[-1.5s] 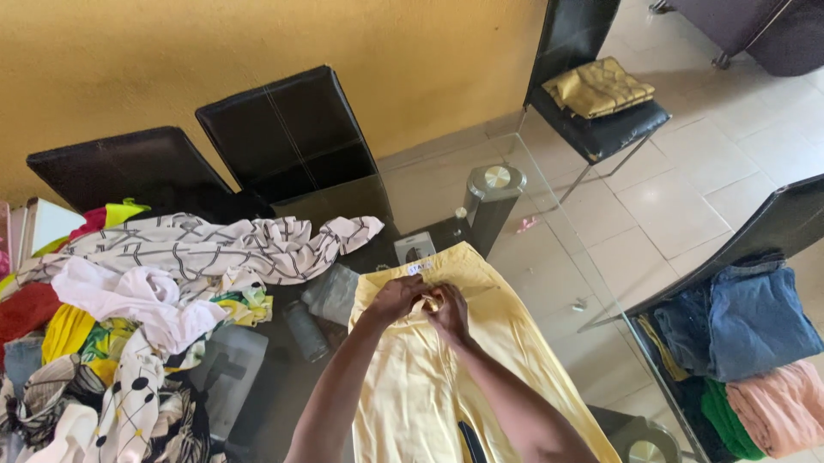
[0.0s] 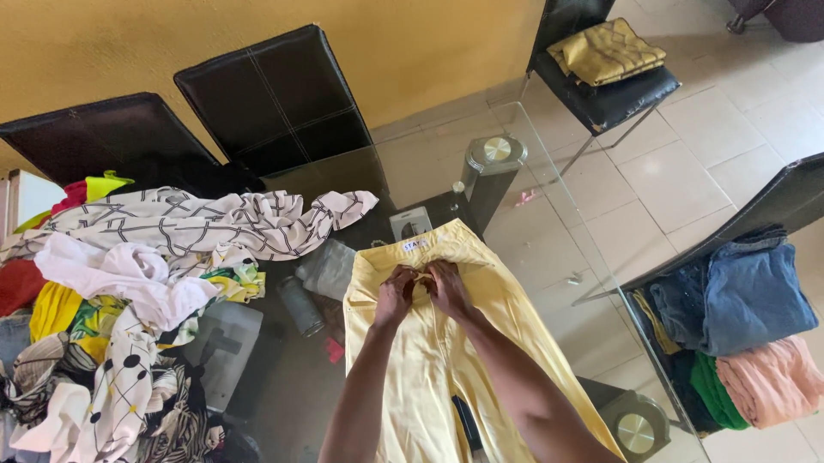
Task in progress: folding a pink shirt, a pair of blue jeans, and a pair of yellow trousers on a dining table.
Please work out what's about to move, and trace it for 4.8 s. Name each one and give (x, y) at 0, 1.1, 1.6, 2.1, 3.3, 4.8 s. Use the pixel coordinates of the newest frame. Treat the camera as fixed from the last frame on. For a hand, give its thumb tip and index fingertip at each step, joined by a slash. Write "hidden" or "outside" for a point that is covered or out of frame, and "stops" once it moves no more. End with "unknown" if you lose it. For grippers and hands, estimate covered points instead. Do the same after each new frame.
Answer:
yellow trousers: (447, 354) (452, 352) (449, 356) (453, 362) (460, 415) (449, 417)
left hand: (413, 281)/(418, 273) (424, 280)/(412, 254) (382, 276)/(367, 258) (365, 308)/(342, 306) outside outside
right hand: (428, 285)/(427, 273) (445, 263)/(441, 247) (463, 248)/(466, 235) (474, 322)/(476, 286) (608, 438)/(618, 438) (391, 410)/(385, 367)

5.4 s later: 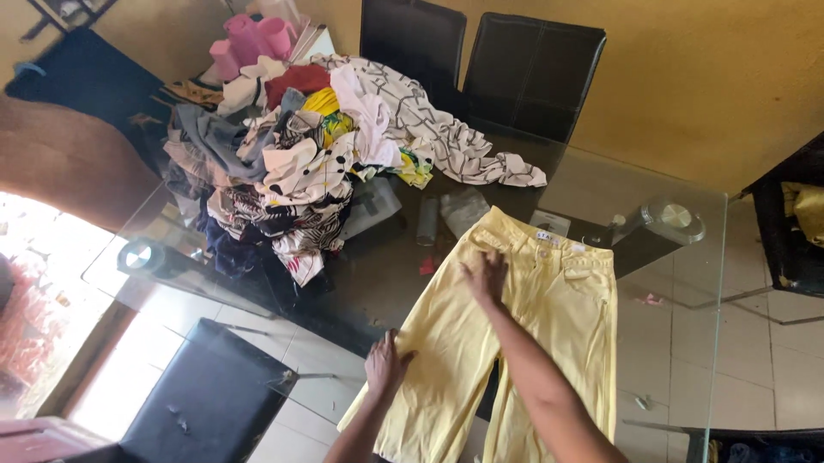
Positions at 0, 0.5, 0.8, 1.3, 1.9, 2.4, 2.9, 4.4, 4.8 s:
yellow trousers: (502, 328) (532, 358) (553, 363) (546, 394) (563, 460) (547, 421) (539, 428) (535, 381) (535, 370)
left hand: (419, 351)/(392, 329) (504, 358)/(490, 326) (540, 433)/(544, 385) (473, 447)/(474, 409) outside outside outside (476, 364)/(477, 357) (488, 348)/(476, 338)
right hand: (458, 263)/(477, 252) (495, 261)/(497, 255) (608, 315)/(607, 312) (556, 374)/(583, 363) outside outside outside (582, 277)/(587, 276) (573, 264)/(607, 263)

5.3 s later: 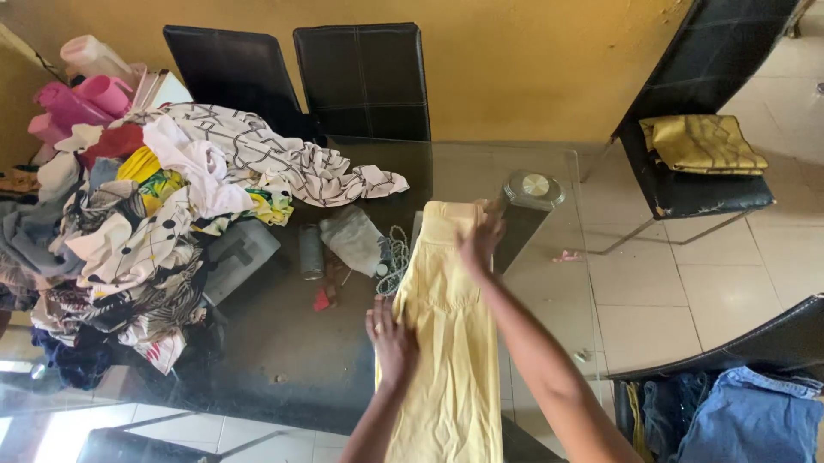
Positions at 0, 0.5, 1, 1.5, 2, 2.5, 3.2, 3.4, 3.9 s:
yellow trousers: (444, 341) (441, 347) (438, 400) (439, 443) (434, 435) outside outside outside outside
left hand: (406, 318)/(396, 312) (438, 364)/(415, 329) outside/(391, 455) outside outside outside outside outside outside
right hand: (455, 231)/(477, 202) (448, 296)/(466, 267) (450, 462)/(458, 428) outside outside outside outside outside outside

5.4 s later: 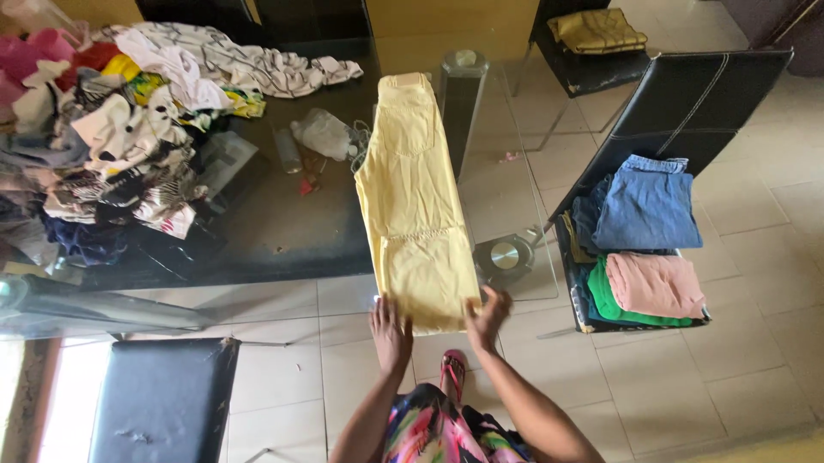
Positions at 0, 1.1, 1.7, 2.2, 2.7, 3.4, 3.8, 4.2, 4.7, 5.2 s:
yellow trousers: (415, 212) (417, 190) (415, 176) (415, 173) (416, 170) (427, 205) stops
left hand: (409, 310)/(385, 291) (392, 227)/(381, 209) (402, 215)/(398, 199) (418, 207)/(396, 182) (388, 271)/(389, 227) (393, 222)/(387, 222) (392, 223)/(378, 208) (388, 232)/(377, 219) (383, 237)/(376, 220) (369, 264)/(387, 239)
right hand: (460, 299)/(479, 279) (466, 224)/(472, 219) (451, 196)/(456, 174) (413, 204)/(431, 175) (455, 270)/(438, 227) (469, 176)/(479, 172) (461, 205)/(473, 189) (469, 215)/(482, 202) (462, 221)/(477, 197) (460, 275)/(454, 234)

